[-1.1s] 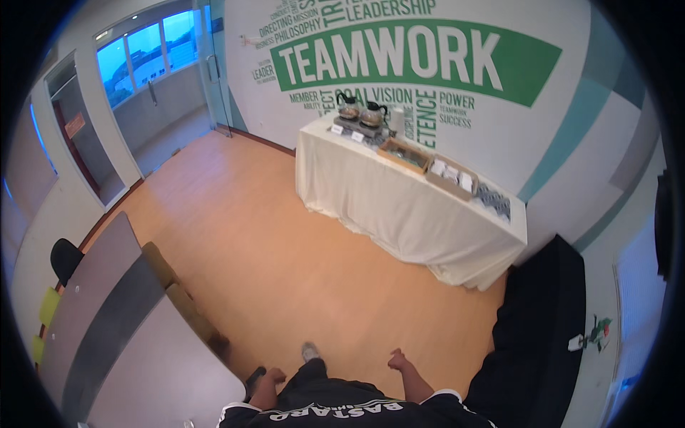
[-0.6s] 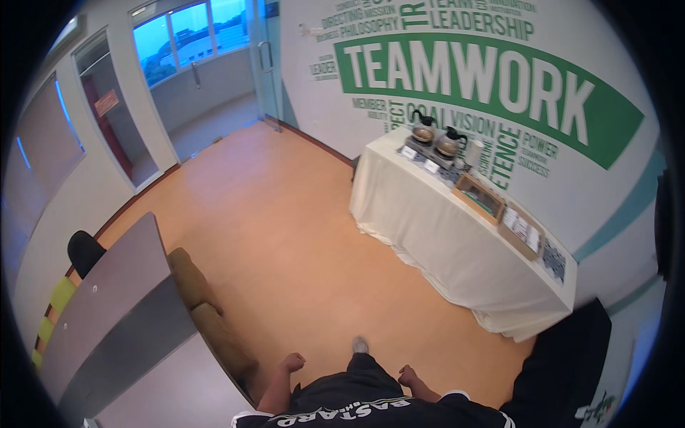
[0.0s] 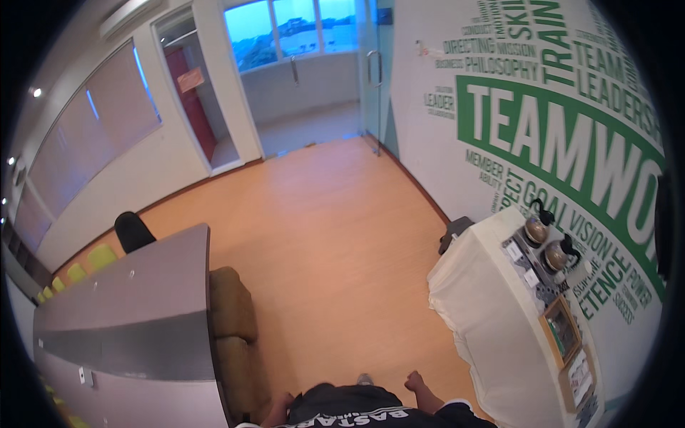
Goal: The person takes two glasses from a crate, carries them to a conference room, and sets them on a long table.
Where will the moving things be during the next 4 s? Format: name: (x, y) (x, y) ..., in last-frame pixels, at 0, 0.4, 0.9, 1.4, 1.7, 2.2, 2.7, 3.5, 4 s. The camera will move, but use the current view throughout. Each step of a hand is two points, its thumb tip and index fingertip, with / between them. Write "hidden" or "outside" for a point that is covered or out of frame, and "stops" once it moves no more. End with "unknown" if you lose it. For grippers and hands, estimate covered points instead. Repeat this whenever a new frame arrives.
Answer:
left hand: (301, 394)/(296, 390) (304, 368)/(299, 370) (298, 284)/(298, 284) (303, 244)/(298, 251) (302, 230)/(300, 236) (297, 195)/(297, 198) (305, 165)/(305, 169) (311, 141)/(311, 144) (333, 109)/(333, 112)
right hand: (406, 383)/(408, 378) (391, 334)/(394, 326) (386, 299)/(389, 296) (377, 243)/(377, 241) (365, 201)/(366, 202) (355, 180)/(355, 182) (361, 174)/(362, 175) (360, 134)/(367, 142) (358, 120)/(355, 129)

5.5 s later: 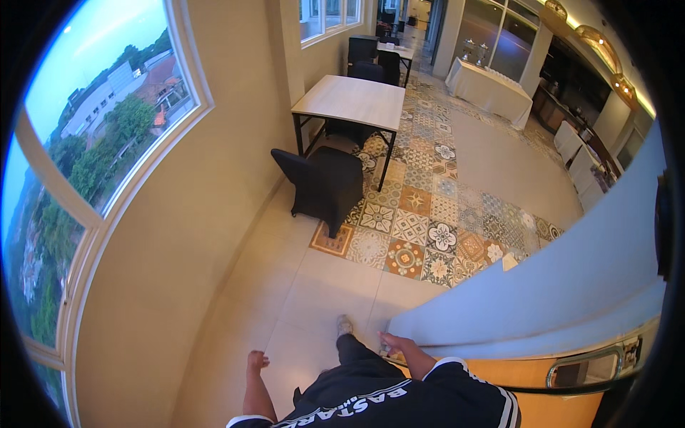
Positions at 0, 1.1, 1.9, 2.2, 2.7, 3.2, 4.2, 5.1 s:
left hand: (263, 351)/(264, 351) (330, 242)/(330, 244) (407, 194)/(404, 194) (419, 186)/(416, 186) (455, 173)/(452, 173) (485, 168)/(482, 170) (515, 169)/(513, 171) (553, 187)/(551, 187)
right hand: (378, 331)/(381, 336) (422, 262)/(414, 278) (451, 235)/(445, 246) (467, 231)/(469, 228) (483, 223)/(485, 224) (496, 218)/(495, 221) (529, 214)/(529, 216) (558, 220)/(556, 223)

